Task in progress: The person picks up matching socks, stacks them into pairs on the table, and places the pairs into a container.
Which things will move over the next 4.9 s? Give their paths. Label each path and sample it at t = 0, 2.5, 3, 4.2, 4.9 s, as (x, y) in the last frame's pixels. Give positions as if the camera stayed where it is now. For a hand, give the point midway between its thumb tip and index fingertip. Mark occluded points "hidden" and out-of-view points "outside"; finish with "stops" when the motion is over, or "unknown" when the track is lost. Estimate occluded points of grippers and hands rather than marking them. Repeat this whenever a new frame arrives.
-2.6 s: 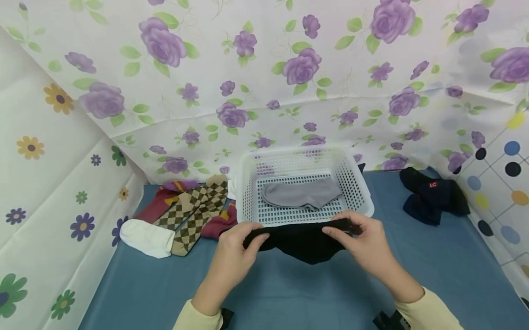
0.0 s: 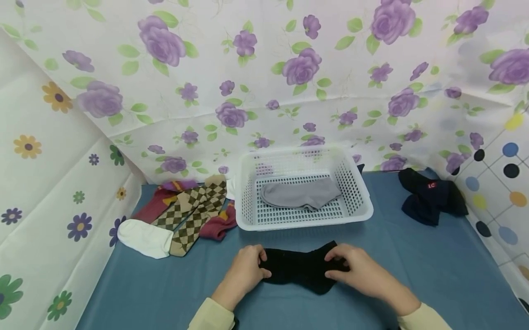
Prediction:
navy sock with red logo: (360, 169) (388, 174) (344, 215) (292, 250) (309, 244)
left hand: (265, 264) (253, 257) (254, 253) (289, 246) (286, 249)
right hand: (321, 263) (386, 174) (344, 210) (292, 243) (322, 216)

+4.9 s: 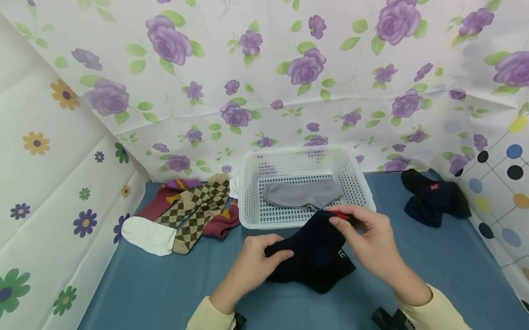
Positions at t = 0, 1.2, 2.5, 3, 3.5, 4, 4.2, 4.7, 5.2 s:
black ankle sock: (460, 202) (460, 202) (460, 202) (460, 202) (460, 202) (448, 193) (445, 194) (463, 158) (381, 168)
navy sock with red logo: (312, 242) (308, 249) (397, 191) (375, 214) (376, 219) stops
navy sock with red logo: (429, 204) (429, 204) (429, 204) (429, 204) (423, 203) (416, 202) stops
left hand: (289, 247) (283, 242) (266, 253) stops
right hand: (325, 215) (316, 241) (400, 181) (372, 202) unknown

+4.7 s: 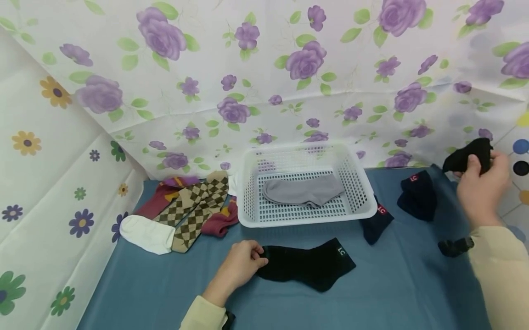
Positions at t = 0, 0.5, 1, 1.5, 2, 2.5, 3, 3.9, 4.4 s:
black ankle sock: (469, 156) (381, 167) (302, 248) (315, 243) (312, 237) (318, 251) (317, 258) (309, 260) (309, 260)
left hand: (263, 254) (270, 249) (295, 234) (292, 240) (291, 239) (280, 245) (268, 248) (260, 248) (268, 248)
right hand: (468, 153) (388, 165) (306, 234) (304, 234) (324, 231) (349, 224) (346, 234) (338, 239) (337, 243)

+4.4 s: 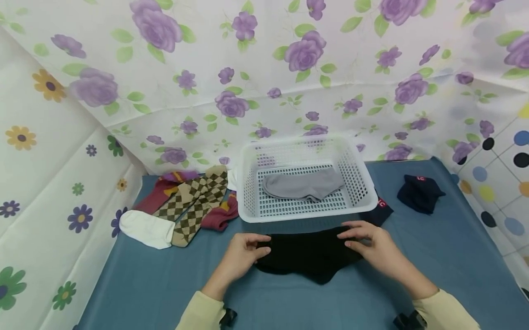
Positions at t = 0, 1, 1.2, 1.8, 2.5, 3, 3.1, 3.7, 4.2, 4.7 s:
black ankle sock: (308, 266) (308, 266) (308, 266) (308, 266) (308, 266) (308, 266) (308, 266) (300, 264) (300, 264) (297, 269)
left hand: (267, 241) (269, 246) (269, 244) (265, 248) (267, 249) (265, 248) (265, 247) (258, 236) (259, 241) (259, 243)
right hand: (337, 237) (334, 246) (333, 243) (330, 247) (324, 252) (325, 254) (325, 253) (331, 238) (330, 243) (332, 249)

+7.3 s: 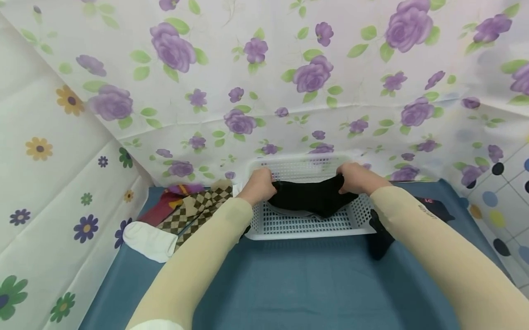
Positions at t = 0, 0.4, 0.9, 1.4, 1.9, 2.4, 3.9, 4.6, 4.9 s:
navy sock with red logo: (379, 244) (379, 244) (379, 244) (379, 244) (379, 244) (379, 244) (379, 244) (379, 247) (378, 258)
left hand: (268, 187) (270, 189) (271, 186) (276, 196) (277, 204) (276, 185) (270, 263) (275, 264) (275, 266)
right hand: (332, 182) (333, 187) (334, 187) (326, 195) (326, 200) (330, 187) (385, 211) (370, 226) (370, 239)

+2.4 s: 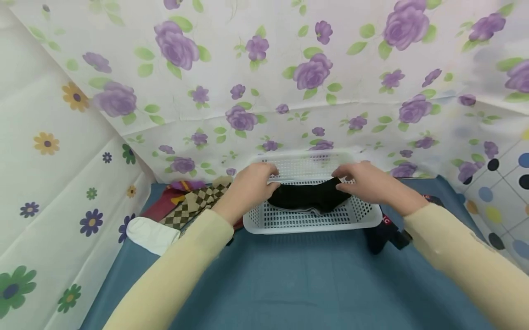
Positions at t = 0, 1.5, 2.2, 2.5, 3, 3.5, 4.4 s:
navy sock with red logo: (378, 237) (378, 237) (378, 239) (377, 250) (331, 269) (310, 252) (308, 252)
left hand: (276, 181) (271, 257) (275, 258) (276, 259) (290, 261) (306, 259) (300, 253)
right hand: (329, 183) (383, 206) (369, 221) (368, 233) (323, 260) (300, 250) (308, 241)

